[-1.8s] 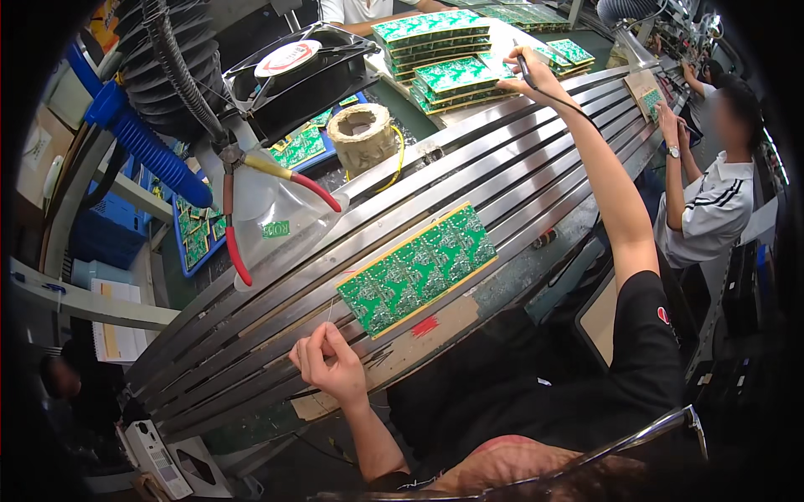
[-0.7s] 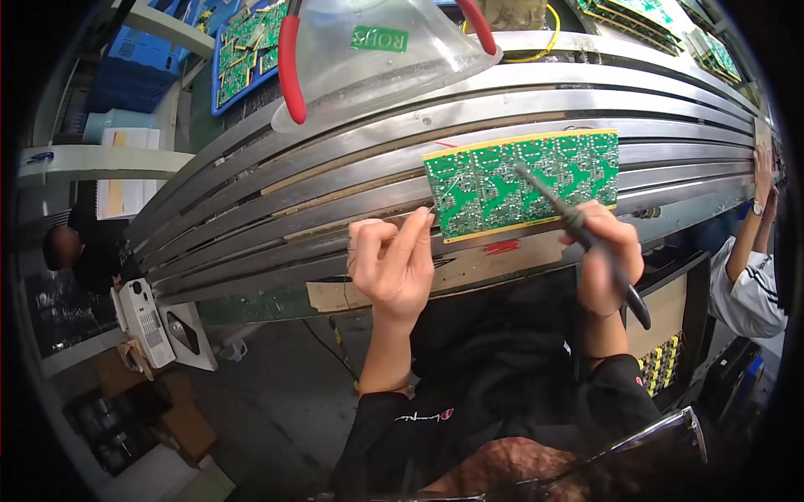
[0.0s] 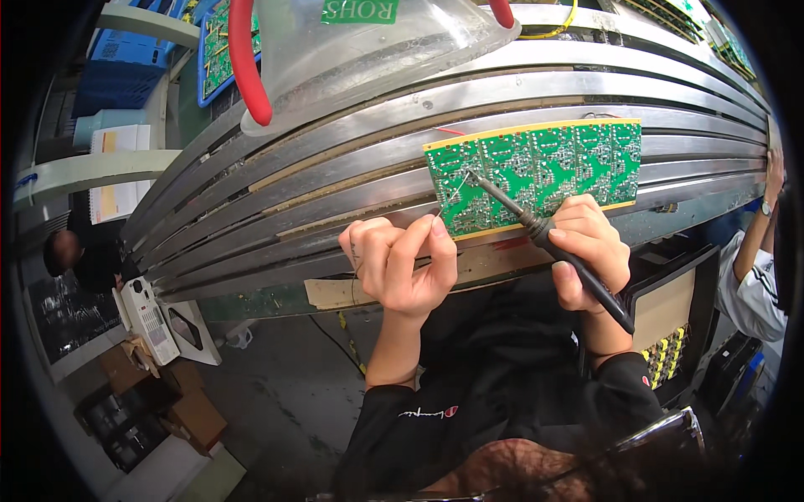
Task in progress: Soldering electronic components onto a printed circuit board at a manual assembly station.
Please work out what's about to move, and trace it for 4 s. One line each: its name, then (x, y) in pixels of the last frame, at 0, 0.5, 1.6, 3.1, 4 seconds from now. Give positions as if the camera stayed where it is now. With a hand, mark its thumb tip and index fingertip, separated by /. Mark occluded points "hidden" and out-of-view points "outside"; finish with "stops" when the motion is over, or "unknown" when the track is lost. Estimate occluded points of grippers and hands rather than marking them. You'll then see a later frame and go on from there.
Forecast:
black soldering iron: (543, 233) (541, 237) (589, 230) (530, 286) (562, 265)
thin solder wire: (445, 206) (431, 198) (442, 239) (427, 247) (467, 238)
left hand: (432, 223)/(434, 218) (422, 214)/(427, 212) (422, 249)/(425, 247) (413, 259)/(416, 259) (453, 252)/(457, 249)
right hand: (546, 263)/(542, 237) (543, 268)/(541, 240) (594, 251)/(595, 222) (516, 315)/(521, 293) (568, 292)/(562, 270)

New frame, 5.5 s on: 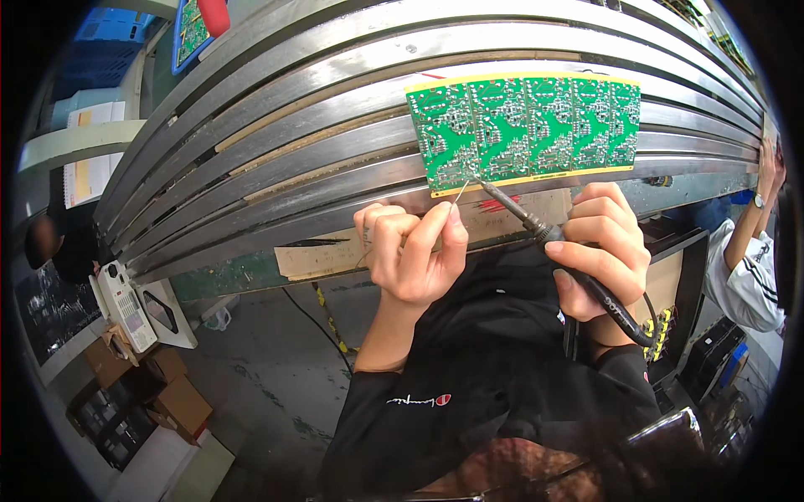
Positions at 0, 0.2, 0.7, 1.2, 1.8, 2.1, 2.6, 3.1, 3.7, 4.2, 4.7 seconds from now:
green circuit board panel with yellow edges: (528, 128) (528, 128) (528, 128) (528, 128) (528, 128) (529, 127) (502, 131) (490, 131) (489, 131) (489, 131) hidden
black soldering iron: (553, 238) (553, 240) (562, 240) (553, 236) (558, 237) (582, 241) (604, 177) (560, 192) (540, 195) (669, 88) (618, 96)
thin solder wire: (459, 196) (444, 207) (431, 209) (420, 199) (409, 188) (410, 191) (441, 179) (423, 156) (413, 155) (415, 153) hidden
left hand: (445, 210)/(448, 205) (431, 223)/(432, 219) (419, 216)/(420, 215) (412, 205)/(415, 208) (400, 195)/(401, 196) (405, 198)/(404, 200) (412, 193)/(421, 192) (404, 174)/(411, 169) (401, 173)/(406, 168) (407, 167)/(405, 163) unknown
right hand: (549, 276)/(547, 246) (548, 274)/(546, 246) (561, 280)/(556, 247) (555, 274)/(549, 245) (560, 270)/(551, 244) (586, 261)/(581, 237) (617, 216)/(612, 183) (569, 226)/(560, 193) (547, 227)/(539, 197) (683, 138)/(671, 83) (624, 127)/(617, 86)

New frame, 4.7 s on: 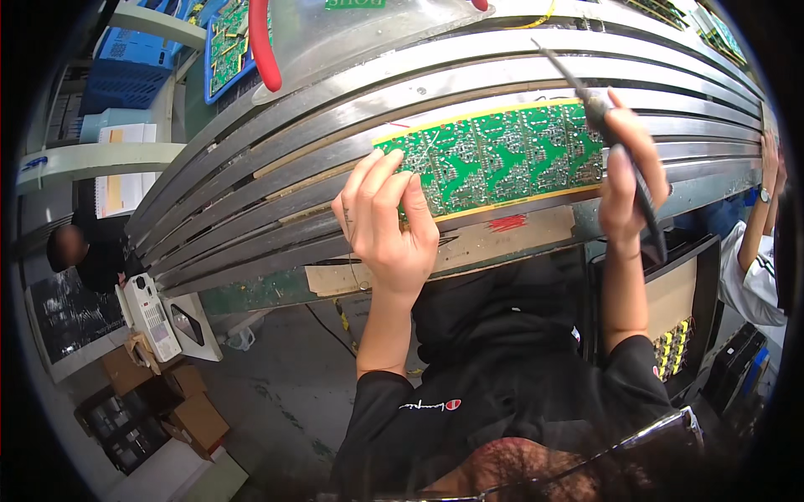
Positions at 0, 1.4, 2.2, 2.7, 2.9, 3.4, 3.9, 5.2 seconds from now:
green circuit board panel with yellow edges: hidden (477, 161) (477, 161) (477, 161) (477, 161) (477, 161) (461, 165) (463, 164)
black soldering iron: (601, 115) (541, 237) (528, 244) (552, 243) (555, 238) (543, 238) (557, 223) (556, 242)
thin solder wire: hidden (451, 223) (448, 215) (444, 222) (457, 218) (458, 212) (458, 218) (469, 208)
right hand: (609, 143)/(599, 106) (549, 263)/(538, 241) (528, 274)/(519, 255) (550, 275)/(540, 255) (563, 264)/(553, 240) (559, 265)/(548, 240) (570, 258)/(557, 233) (561, 268)/(555, 244)

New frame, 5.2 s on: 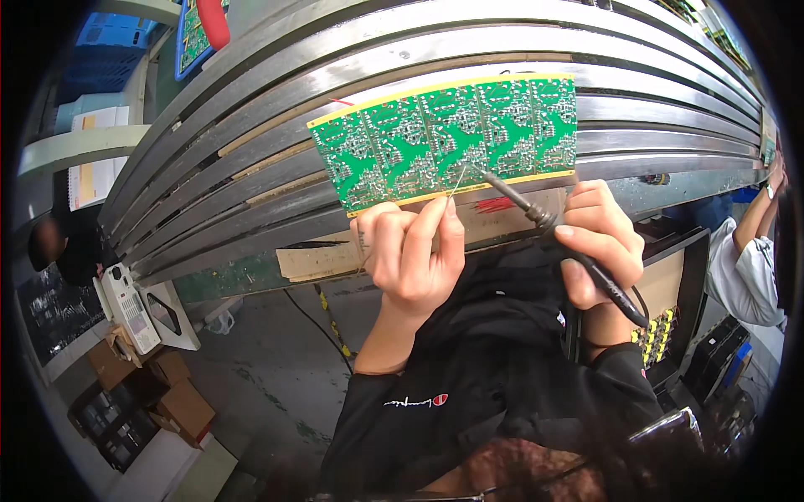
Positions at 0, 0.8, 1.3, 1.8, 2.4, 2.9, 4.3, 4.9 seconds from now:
green circuit board panel with yellow edges: (448, 139) (448, 139) (448, 139) (448, 139) (448, 139) (448, 139) (423, 145) (419, 144)
black soldering iron: (551, 228) (564, 225) (557, 218) (566, 198) (543, 188) (546, 192) (574, 169) (560, 184)
thin solder wire: (455, 187) (465, 193) (464, 189) (439, 163) (447, 147) (410, 157) (458, 139) (464, 136)
left hand: (438, 208)/(442, 199) (445, 209)/(453, 199) (450, 209)/(458, 198) (419, 187)/(425, 176) (428, 169)/(435, 159) (409, 175)/(406, 164) (437, 159)/(444, 154) (440, 157)/(447, 152)
right hand: (556, 258)/(551, 231) (572, 260)/(565, 228) (570, 251)/(562, 218) (576, 237)/(569, 202) (552, 222)/(544, 190) (553, 228)/(546, 197) (597, 207)/(577, 165) (571, 218)/(561, 185)

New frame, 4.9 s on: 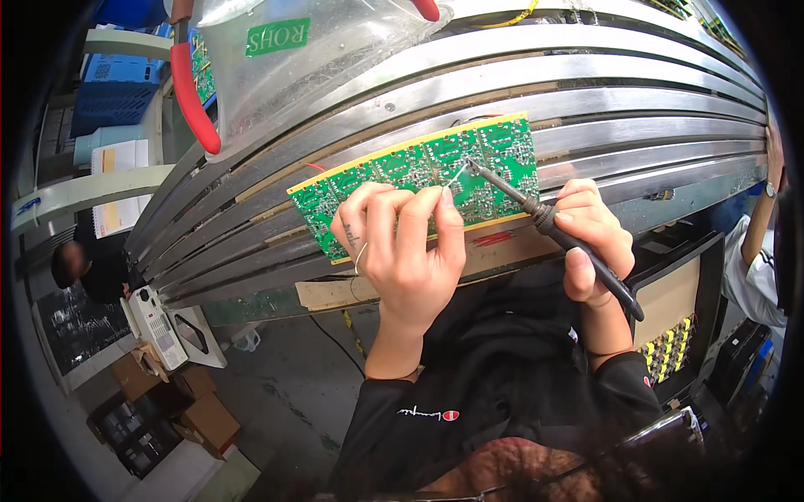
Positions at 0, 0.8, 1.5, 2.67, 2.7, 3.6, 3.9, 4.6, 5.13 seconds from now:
black soldering iron: (548, 220) (629, 164) (602, 159) (553, 263) (554, 262) (569, 253) (565, 259) (551, 278) (566, 279)
thin solder wire: (452, 181) (389, 238) (416, 222) (438, 266) (442, 264) (466, 253) (467, 252) stops
left hand: (431, 202)/(436, 199) (380, 253)/(386, 242) (397, 233)/(407, 226) (430, 268)/(429, 274) (432, 269)/(431, 274) (450, 264)/(451, 269) (451, 263)/(452, 266) stops
right hand: (559, 253)/(548, 221) (623, 193)/(627, 162) (586, 183)/(597, 145) (563, 292)/(555, 264) (561, 292)/(555, 264) (576, 281)/(568, 258) (568, 293)/(563, 268) (550, 303)/(541, 289) (557, 307)/(550, 293)

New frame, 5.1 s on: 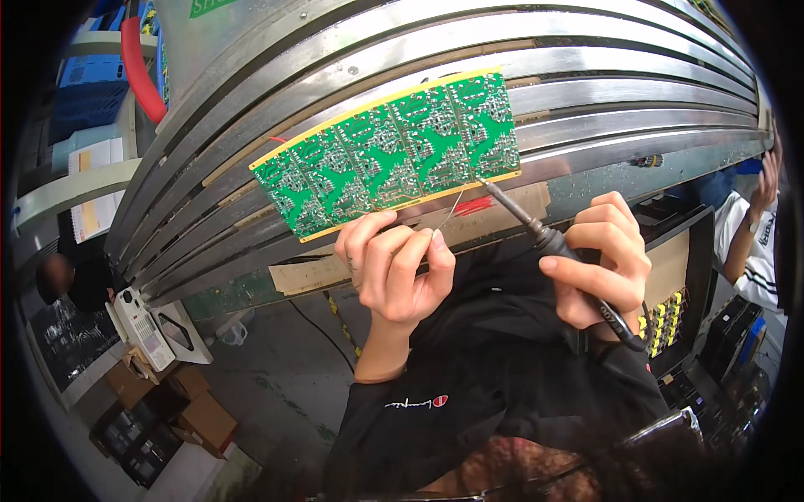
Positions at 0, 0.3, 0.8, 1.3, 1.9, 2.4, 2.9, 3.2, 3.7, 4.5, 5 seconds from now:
black soldering iron: (554, 246) (558, 235) (541, 242) (547, 246) (546, 246) (544, 246) outside (573, 103) (578, 145) (606, 231) (495, 221)
thin solder wire: (447, 217) (456, 211) (448, 213) (448, 217) (434, 215) (422, 213) (421, 212) (425, 211) (430, 213) (438, 217) hidden
left hand: (431, 235)/(432, 233) (437, 230)/(438, 229) (428, 232)/(431, 232) (428, 233)/(431, 235) (422, 235)/(427, 238) (403, 231)/(408, 235) (400, 228)/(406, 233) (400, 229)/(406, 234) (382, 205)/(389, 205) (417, 231)/(413, 234) (387, 247)/(378, 249)
right hand: (546, 277)/(538, 262) (555, 267)/(548, 251) (538, 274)/(531, 255) (540, 280)/(534, 260) (536, 287)/(532, 264) (540, 276)/(535, 253) outside (546, 115)/(559, 84) (558, 157)/(577, 131) (568, 293)/(576, 257) (493, 239)/(486, 242)

